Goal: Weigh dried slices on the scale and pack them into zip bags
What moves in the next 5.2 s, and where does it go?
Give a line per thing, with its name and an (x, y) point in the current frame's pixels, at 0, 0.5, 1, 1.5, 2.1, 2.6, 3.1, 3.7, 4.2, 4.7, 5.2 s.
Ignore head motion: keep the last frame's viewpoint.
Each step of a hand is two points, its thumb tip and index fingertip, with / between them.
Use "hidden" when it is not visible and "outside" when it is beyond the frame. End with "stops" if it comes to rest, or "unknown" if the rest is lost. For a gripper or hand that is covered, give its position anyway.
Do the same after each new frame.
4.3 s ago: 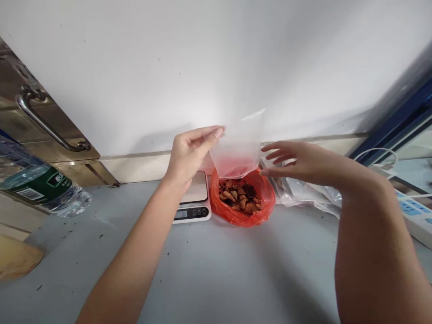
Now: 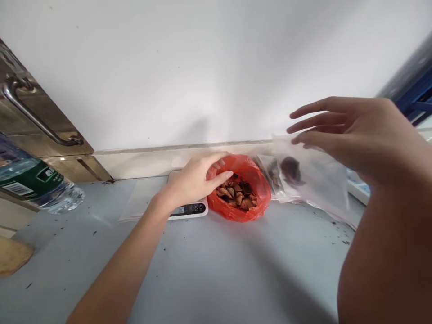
clear zip bag for dark slices: (311, 173) (226, 164) (189, 166) (192, 154) (189, 177) (191, 166) (197, 173) (217, 154) (228, 149) (203, 164) (141, 156)
left hand: (230, 174)/(231, 157) (210, 146)/(194, 146) (178, 158)/(175, 146) (178, 152)/(174, 143) (202, 181)/(205, 188) (196, 170)/(197, 177) (194, 156)/(196, 159) (200, 140)/(195, 145) (216, 132)/(212, 137) (184, 135)/(183, 153) (98, 135)/(106, 162)
right hand: (299, 141)/(286, 125) (225, 155)/(232, 154) (207, 177)/(217, 179) (206, 176)/(216, 177) (198, 187)/(207, 183) (209, 171)/(208, 172) (206, 185)/(207, 166) (247, 164)/(255, 170) (248, 164)/(246, 157) (220, 159)/(233, 159) (172, 158)/(176, 159)

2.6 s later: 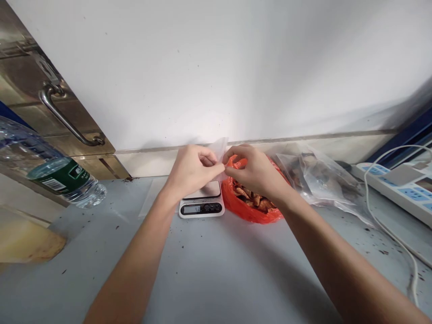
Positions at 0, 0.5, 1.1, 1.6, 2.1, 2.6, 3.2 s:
clear zip bag for dark slices: (213, 164) (219, 171) (241, 152) (255, 146) (228, 162) (165, 153) (152, 196)
left hand: (216, 168)/(217, 175) (213, 154)/(215, 157) (220, 137)/(213, 143) (239, 129)/(232, 134) (203, 133)/(202, 151) (121, 135)/(129, 160) (152, 197)/(156, 189)
right hand: (228, 169)/(228, 170) (226, 184)/(226, 164) (271, 162)/(277, 169) (271, 162)/(266, 155) (243, 157)/(254, 157) (192, 156)/(194, 157) (157, 221)/(159, 220)

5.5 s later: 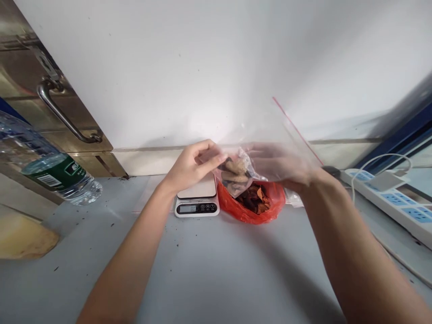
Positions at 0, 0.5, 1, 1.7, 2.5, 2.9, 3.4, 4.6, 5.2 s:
clear zip bag for tan slices: (267, 153) (212, 147) (220, 150) (208, 173) (206, 187) (208, 182) (213, 178) (242, 157) (234, 140)
left hand: (232, 155)/(220, 163) (201, 149)/(194, 148) (208, 158)/(202, 143) (207, 177)/(201, 178) (215, 185)/(211, 196) (212, 182)/(207, 193) (214, 168)/(214, 176) (235, 142)/(230, 145) (208, 125)/(212, 127)
right hand: (239, 165)/(237, 163) (235, 154)/(232, 166) (225, 162)/(239, 170) (226, 161)/(228, 164) (208, 182)/(232, 184) (210, 183)/(230, 185) (228, 174)/(223, 175) (274, 180)/(289, 188) (246, 164)/(249, 169)

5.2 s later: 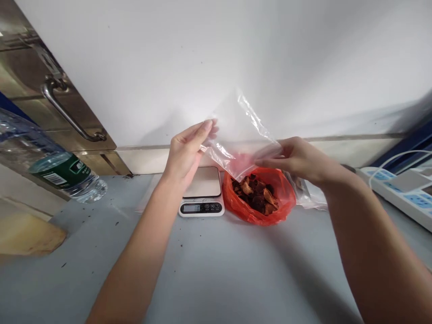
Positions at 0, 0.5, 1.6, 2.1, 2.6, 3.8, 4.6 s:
clear zip bag for tan slices: (240, 137) (147, 186) (163, 198) stops
clear zip bag for pale slices: hidden hidden hidden (322, 178) (334, 172) (206, 181) (207, 174)
left hand: (211, 121)/(215, 123) (146, 169)/(138, 181) (196, 173)/(202, 167) (253, 182)/(258, 187) (249, 179)/(255, 188) (212, 171)/(205, 176) (206, 177)/(205, 186)
right hand: (253, 163)/(255, 167) (165, 181)/(160, 188) (233, 187)/(232, 196) (314, 166)/(315, 157) (338, 155)/(335, 142) (209, 181)/(234, 183) (212, 176)/(231, 181)

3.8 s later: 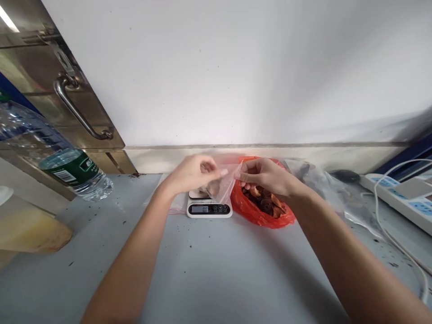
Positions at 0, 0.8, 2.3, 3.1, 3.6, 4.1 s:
clear zip bag for pale slices: (219, 183) (220, 176) (283, 180) (240, 160) (185, 163) (154, 192)
left hand: (225, 173)/(216, 178) (219, 179)/(219, 187) (260, 155)/(257, 153) (217, 138)/(206, 146) (175, 149)/(169, 150) (153, 181)/(144, 186)
right hand: (226, 182)/(248, 185) (227, 177)/(245, 183) (299, 188)/(296, 184) (255, 169)/(259, 168) (212, 164)/(221, 163) (165, 203)/(163, 208)

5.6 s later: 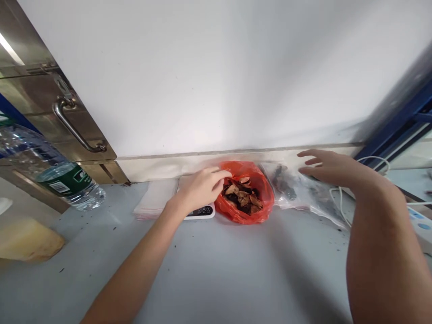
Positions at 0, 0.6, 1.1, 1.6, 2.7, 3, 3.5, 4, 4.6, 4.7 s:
clear zip bag with mixed slices: (321, 196) (321, 195) (302, 168) (210, 176) (200, 190) (201, 191) (199, 194) (200, 182) (206, 163) (211, 159)
left hand: (218, 180)/(232, 180) (236, 189)/(248, 190) (239, 174)/(244, 170) (206, 155)/(209, 155) (209, 193)/(208, 201) (212, 187)/(210, 197) (210, 190)/(208, 199) (192, 176)/(192, 183) (187, 155)/(188, 151) (190, 158)/(191, 151)
right hand: (295, 168)/(291, 160) (315, 190)/(311, 183) (296, 159)/(306, 155) (220, 171)/(222, 161) (197, 184)/(219, 190) (199, 181)/(218, 189) (206, 191)/(217, 186) (222, 178)/(229, 172) (212, 179)/(212, 146) (219, 174)/(220, 139)

